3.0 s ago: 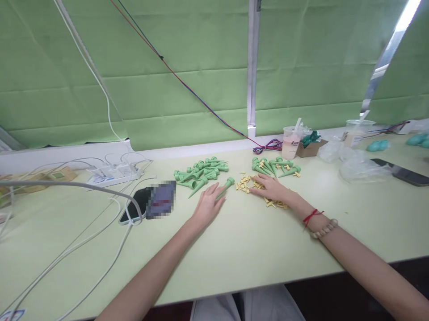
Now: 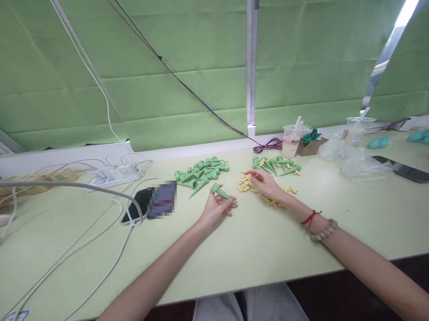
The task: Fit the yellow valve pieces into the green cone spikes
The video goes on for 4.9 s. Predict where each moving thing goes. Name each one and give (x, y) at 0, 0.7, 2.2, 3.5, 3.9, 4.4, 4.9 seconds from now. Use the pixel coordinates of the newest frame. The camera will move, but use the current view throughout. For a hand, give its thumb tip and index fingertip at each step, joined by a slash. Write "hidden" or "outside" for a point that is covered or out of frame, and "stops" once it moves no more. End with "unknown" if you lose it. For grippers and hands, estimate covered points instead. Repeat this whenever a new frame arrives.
green cone spike: (221, 192) (228, 196) (224, 197) (230, 198) (231, 199) (231, 199) (227, 195)
yellow valve piece: (244, 173) (234, 189) (233, 193) (235, 190) (235, 190) (239, 193) (234, 191)
left hand: (236, 197)/(224, 186) (237, 197)/(226, 193) (220, 189)/(231, 188) (230, 190)/(235, 194) (232, 191)/(237, 191) (231, 192)/(238, 199) (230, 191)/(235, 193)
right hand: (250, 177)/(245, 175) (236, 188)/(235, 190) (236, 196)/(232, 192) (237, 192)/(237, 195) (237, 189)/(243, 201) (240, 194)/(240, 195) (236, 189)/(240, 200)

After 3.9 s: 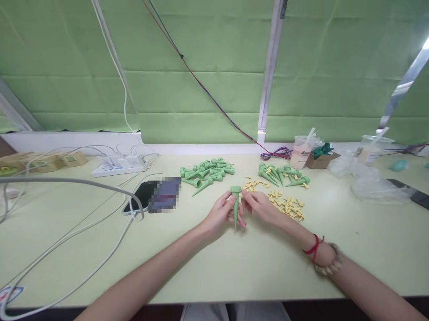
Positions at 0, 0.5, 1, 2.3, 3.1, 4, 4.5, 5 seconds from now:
left hand: (238, 195)/(242, 195) (237, 196)/(243, 204) (236, 194)/(240, 198) (242, 200)/(245, 195) (241, 199)/(247, 201) (239, 197)/(242, 196) (241, 200)/(244, 203) (236, 194)/(239, 199)
right hand: (242, 193)/(247, 207) (245, 199)/(245, 200) (242, 193)/(244, 205) (243, 193)/(249, 209) (245, 198)/(242, 195) (241, 197)/(242, 199) (243, 197)/(253, 210) (240, 195)/(240, 194)

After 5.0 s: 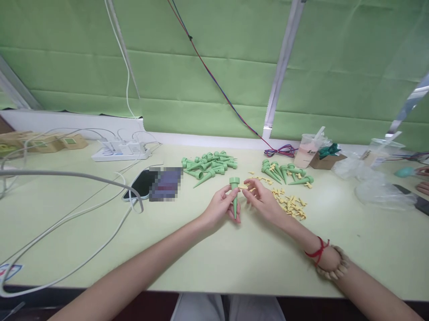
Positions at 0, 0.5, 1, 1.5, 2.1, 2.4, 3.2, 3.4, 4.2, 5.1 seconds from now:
green cone spike: (235, 193) (237, 195) (239, 196) (239, 192) (239, 196) (240, 197) (240, 194) (241, 194) (244, 195) (240, 190)
yellow valve piece: (243, 187) (245, 190) (247, 191) (245, 189) (246, 193) (247, 192) (247, 188) (249, 188) (253, 191) (247, 184)
left hand: (240, 188)/(242, 193) (242, 189)/(244, 198) (246, 197)/(246, 197) (244, 199)/(243, 196) (248, 197)/(244, 201) (248, 202)/(246, 201) (246, 190)/(248, 196) (249, 196)/(253, 196) (248, 194)/(252, 202) (248, 194)/(249, 191)
right hand: (244, 190)/(243, 188) (248, 194)/(244, 186) (248, 194)/(246, 196) (246, 188)/(250, 204) (248, 196)/(251, 200) (250, 189)/(255, 203) (251, 192)/(246, 188) (253, 190)/(249, 188) (257, 190)/(255, 184) (248, 190)/(250, 192)

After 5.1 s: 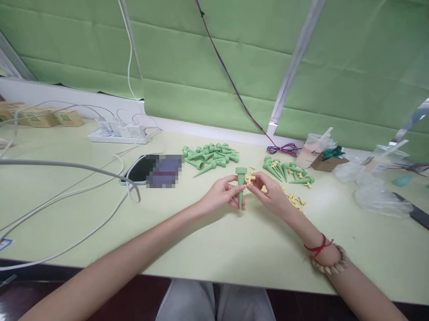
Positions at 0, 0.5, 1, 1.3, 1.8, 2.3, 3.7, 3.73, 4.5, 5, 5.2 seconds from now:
left hand: (250, 188)/(250, 185) (250, 194)/(249, 193) (249, 184)/(249, 191) (251, 191)/(251, 195) (247, 189)/(248, 191) (247, 185)/(249, 188) (250, 187)/(250, 190) (249, 187)/(250, 191) (252, 197)/(251, 200) (250, 190)/(250, 190) (250, 189)/(250, 189)
right hand: (250, 184)/(251, 186) (251, 179)/(255, 198) (253, 185)/(249, 178) (253, 187)/(248, 183) (250, 180)/(249, 190) (250, 184)/(252, 180) (252, 184)/(248, 180) (252, 185)/(248, 180) (251, 185)/(253, 196) (251, 181)/(248, 188) (251, 187)/(249, 178)

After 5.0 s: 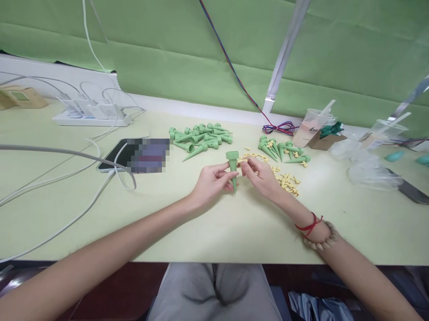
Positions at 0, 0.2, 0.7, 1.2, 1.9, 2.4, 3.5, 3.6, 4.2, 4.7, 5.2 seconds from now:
left hand: (241, 173)/(242, 172) (241, 171)/(241, 172) (244, 175)/(243, 180) (245, 179)/(246, 181) (243, 171)/(242, 177) (243, 177)/(243, 181) (242, 172)/(244, 167) (242, 172)/(244, 167) (239, 169)/(236, 162) (236, 167)/(235, 168) (239, 175)/(239, 176)
right hand: (242, 163)/(240, 170) (242, 169)/(240, 159) (242, 173)/(245, 172) (248, 166)/(249, 178) (242, 165)/(239, 164) (243, 170)/(248, 180) (240, 169)/(238, 162) (240, 169)/(238, 162) (265, 151)/(263, 149) (259, 163)/(260, 158) (239, 166)/(239, 175)

